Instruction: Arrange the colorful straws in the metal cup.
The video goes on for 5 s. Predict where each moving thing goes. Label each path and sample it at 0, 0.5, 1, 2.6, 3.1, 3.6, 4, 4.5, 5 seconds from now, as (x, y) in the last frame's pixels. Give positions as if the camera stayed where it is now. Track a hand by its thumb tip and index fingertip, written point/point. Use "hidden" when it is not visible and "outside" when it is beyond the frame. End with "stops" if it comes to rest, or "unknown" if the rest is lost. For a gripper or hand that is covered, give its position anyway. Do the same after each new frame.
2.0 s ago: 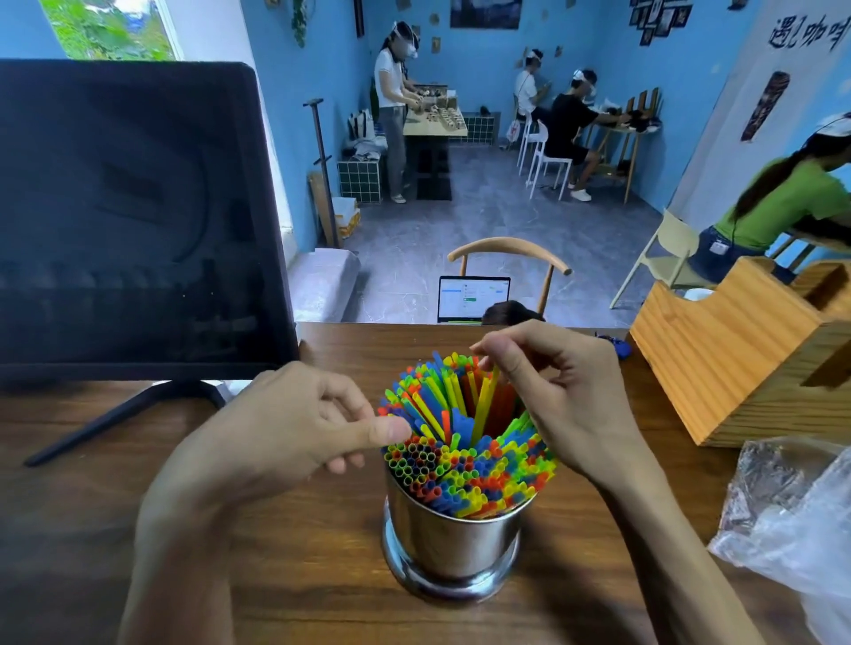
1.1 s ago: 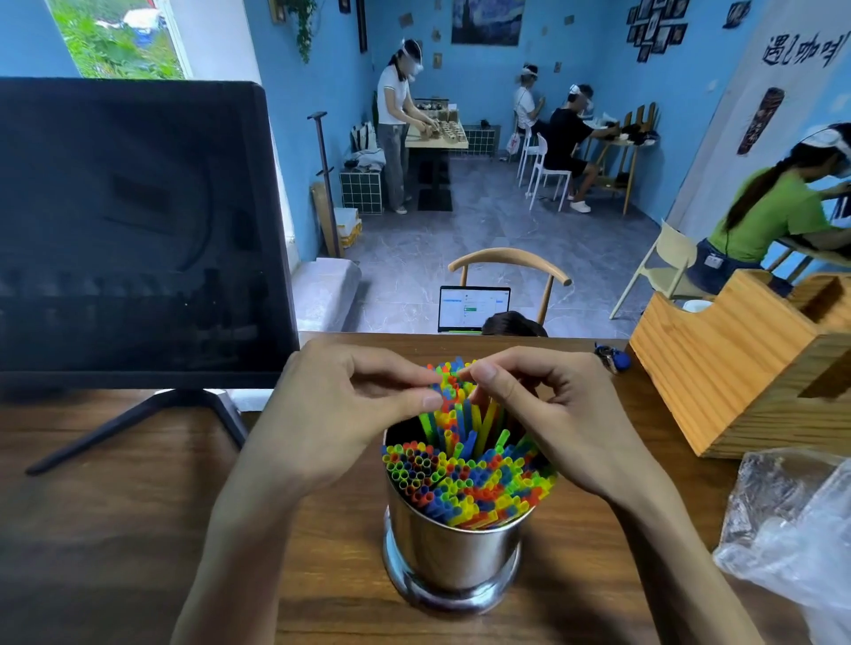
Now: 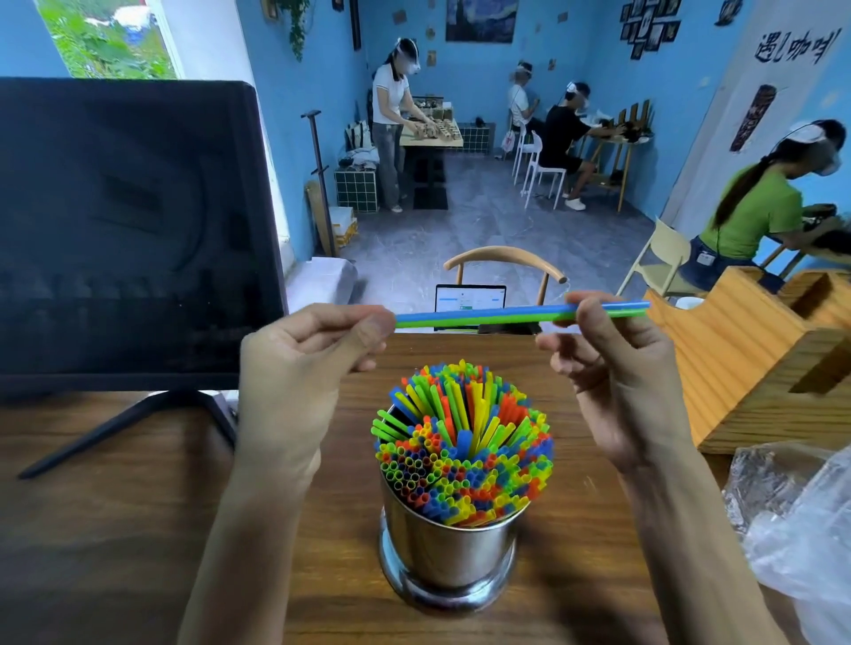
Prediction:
blue and green straw pair: (519, 315) (541, 321) (523, 339) (460, 375) (449, 376) (439, 376) hidden hidden hidden
left hand: (388, 324)/(380, 315) (422, 376)/(411, 362) (421, 416)/(420, 386) (500, 353)/(510, 325) unknown
right hand: (591, 305)/(568, 296) (606, 289)/(652, 256) (594, 295)/(637, 264) (549, 331)/(557, 303) unknown

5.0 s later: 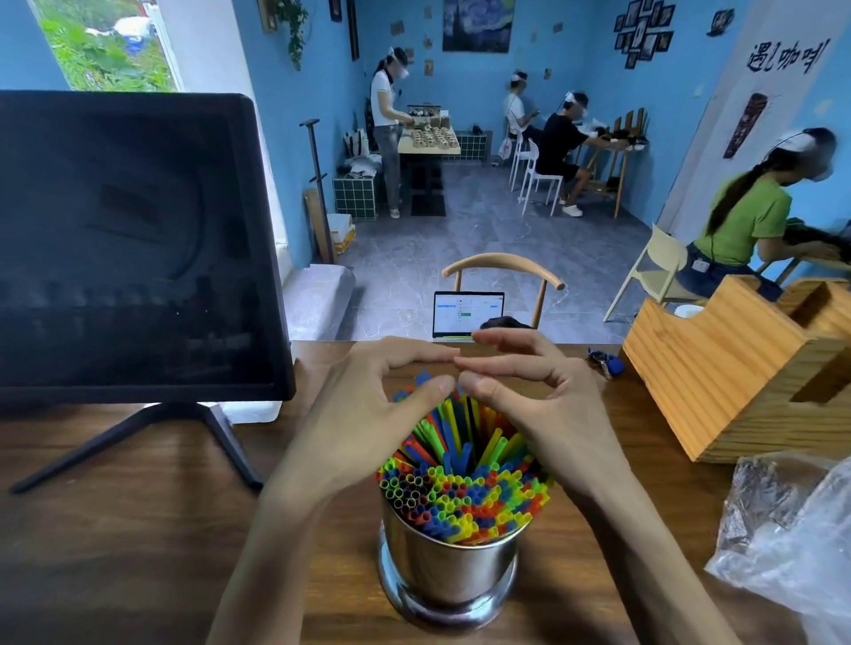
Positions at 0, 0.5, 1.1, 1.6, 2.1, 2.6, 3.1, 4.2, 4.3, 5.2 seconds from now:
yellow straw: hidden (440, 356) (551, 332) hidden hidden hidden hidden hidden hidden hidden
left hand: (449, 374)/(462, 350) (422, 323)/(416, 317) (479, 422)/(466, 397) (531, 447)/(514, 410) (520, 446)/(528, 405) (488, 412)/(491, 410) (510, 409)/(489, 407) (470, 381)/(458, 373) (495, 442)/(491, 423) (377, 302)/(367, 293)
right hand: (466, 381)/(461, 362) (480, 379)/(454, 370) (586, 320)/(593, 300) (475, 390)/(471, 381) (503, 367)/(486, 405) (509, 441)/(500, 427) (503, 371)/(487, 359) (484, 371)/(474, 396) (501, 352)/(470, 398) (460, 426)/(443, 399)

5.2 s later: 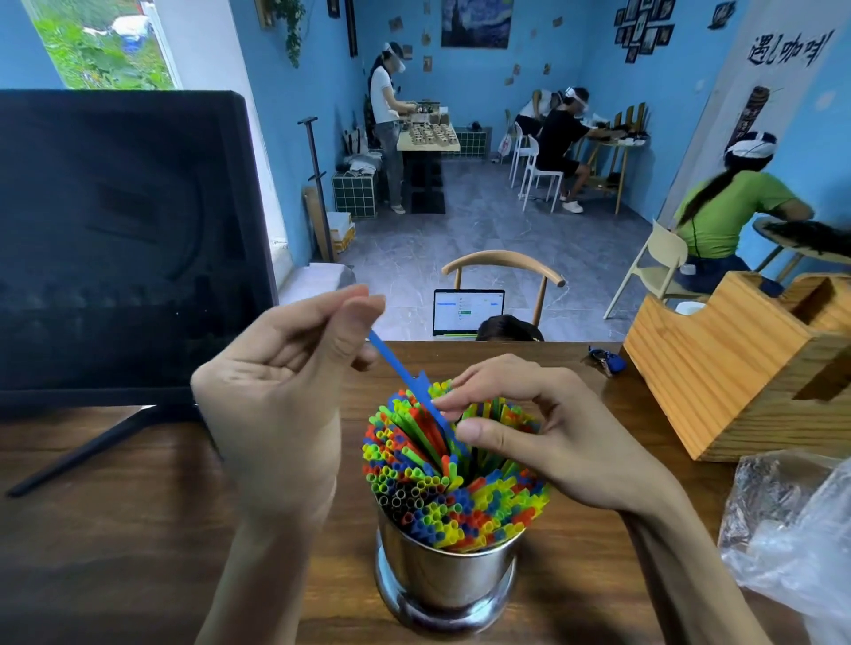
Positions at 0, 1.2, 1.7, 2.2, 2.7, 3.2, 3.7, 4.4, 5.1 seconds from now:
blue straw: (412, 384) (438, 412) (428, 334) (535, 355) (476, 436) hidden hidden hidden hidden
blue straw: hidden hidden hidden hidden hidden hidden (420, 338) (501, 367) hidden
left hand: (367, 303)/(359, 294) (428, 345)/(425, 337) (295, 282)/(305, 276) (428, 429)/(441, 414) (467, 391)/(482, 384) (456, 385)/(468, 368) (347, 291)/(341, 278) (443, 403)/(450, 399) (441, 384)/(445, 341)
right hand: (456, 429)/(438, 401) (462, 384)/(445, 363) (491, 366)/(478, 355) (593, 311)/(583, 278) (506, 344)/(479, 401) (471, 365)/(464, 356) (477, 366)/(457, 355) (490, 359)/(515, 287) (464, 381)/(458, 357)

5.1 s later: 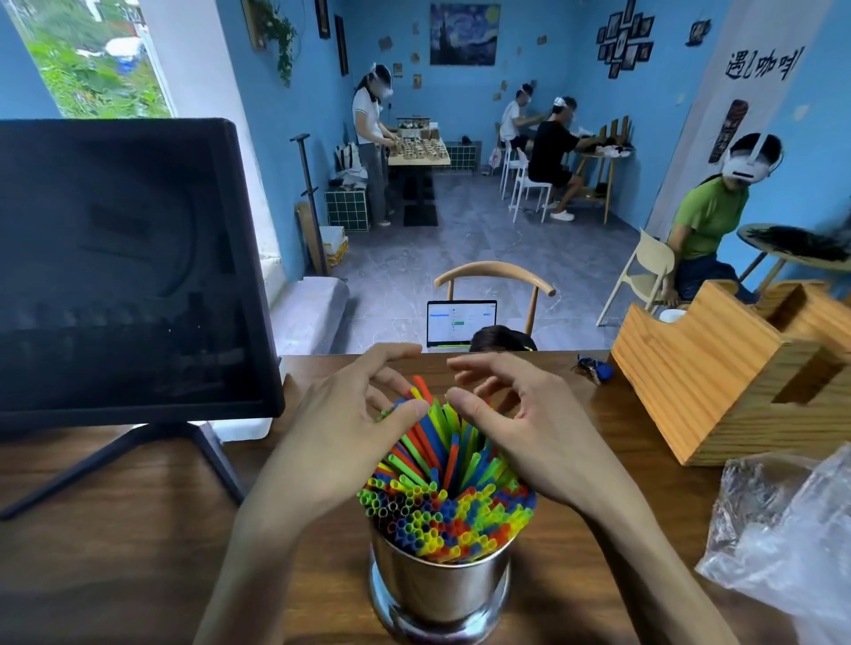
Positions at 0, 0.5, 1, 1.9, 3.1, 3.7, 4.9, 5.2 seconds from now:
blue straw: hidden hidden hidden (379, 359) (478, 408) hidden hidden hidden
blue straw: hidden hidden hidden hidden hidden hidden (407, 408) (390, 356)
left hand: (428, 396)/(432, 354) (423, 398)/(432, 379) (424, 398)/(426, 397) (317, 311)/(312, 284) (419, 400)/(429, 378) (428, 431)/(441, 400) (391, 338)/(371, 322) (290, 306)/(282, 303)
right hand: (451, 393)/(445, 370) (452, 397)/(447, 405) (452, 395)/(449, 403) (452, 392)/(435, 398) (482, 356)/(496, 338) (434, 427)/(438, 433) (439, 401)/(423, 408) (472, 372)/(432, 372)

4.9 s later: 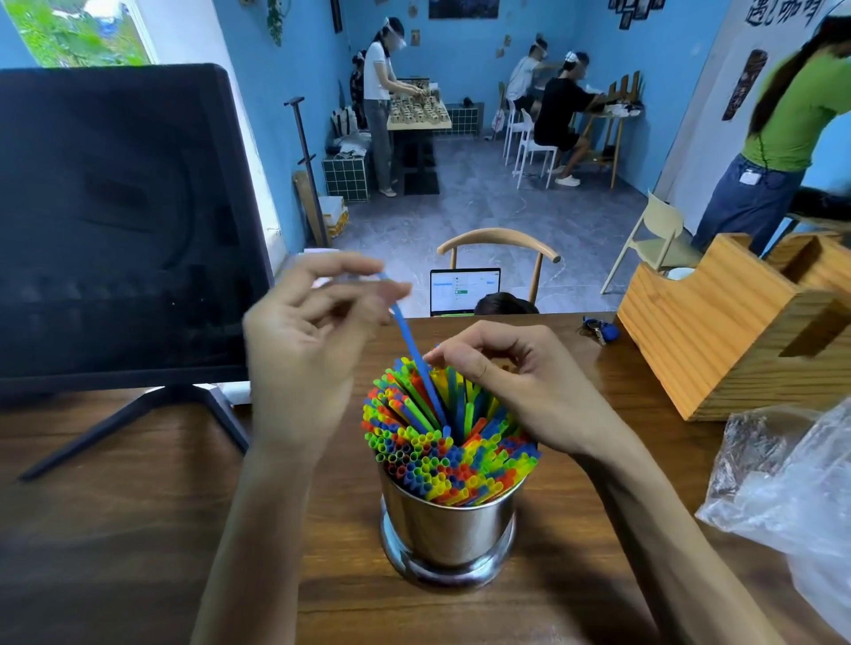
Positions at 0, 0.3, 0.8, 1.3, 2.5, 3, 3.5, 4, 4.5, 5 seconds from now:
blue straw: (418, 356) (399, 306) (513, 327) (541, 317) hidden hidden hidden hidden hidden hidden
red straw: hidden hidden hidden hidden (437, 364) (367, 299) (501, 291) (476, 346) (447, 410) (447, 410)
left hand: (400, 286)/(379, 270) (297, 254)/(287, 253) (430, 413)/(437, 398) (430, 394)/(435, 378) (422, 315)/(443, 292) (268, 269)/(255, 258) (369, 312)/(381, 293) (429, 348)/(440, 336) (434, 350)/(434, 354) (309, 257)/(329, 251)
right hand: (448, 351)/(432, 361) (481, 322)/(441, 324) (557, 268)/(521, 271) (581, 268)/(636, 229) (445, 369)/(429, 363) (463, 329)/(444, 320) (558, 272)/(535, 269) (481, 315)/(509, 252) (451, 343)/(442, 322) (454, 344)/(438, 338)

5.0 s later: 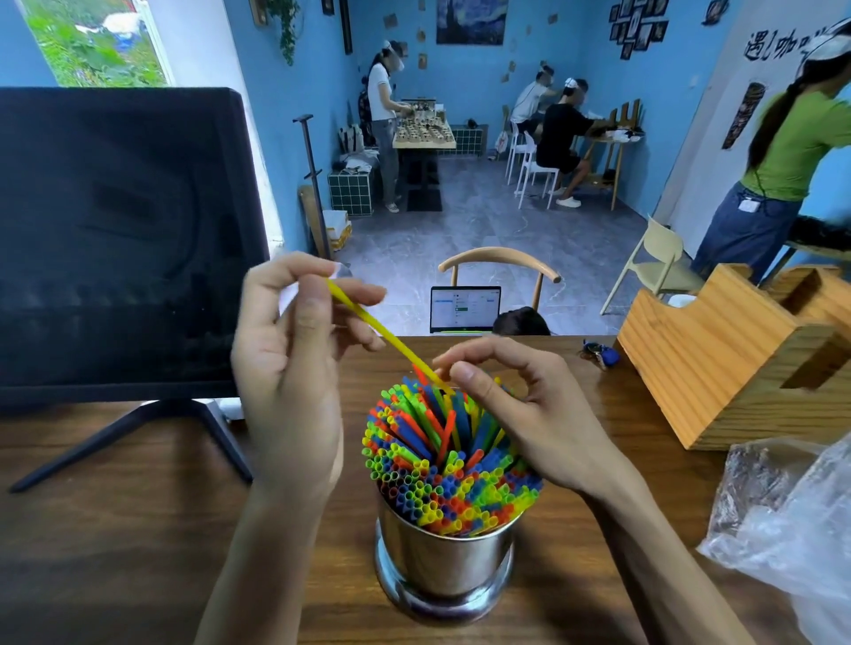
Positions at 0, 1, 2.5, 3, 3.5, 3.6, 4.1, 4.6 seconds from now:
yellow straw: (391, 338) (502, 368) hidden hidden hidden hidden hidden hidden
blue straw: hidden hidden (434, 388) (416, 354) (398, 322) (446, 312) (538, 353) hidden
red straw: hidden hidden hidden hidden (429, 387) (429, 387) (429, 387) (422, 358)
left hand: (314, 282)/(335, 277) (436, 377)/(445, 355) (435, 350)/(457, 332) unknown
right hand: (455, 370)/(439, 363) (500, 332)/(523, 286) (447, 381)/(434, 363) (453, 383)/(435, 363) (489, 342)/(481, 331) (548, 311)/(532, 305) (569, 300)/(597, 281) (464, 359)/(449, 343)

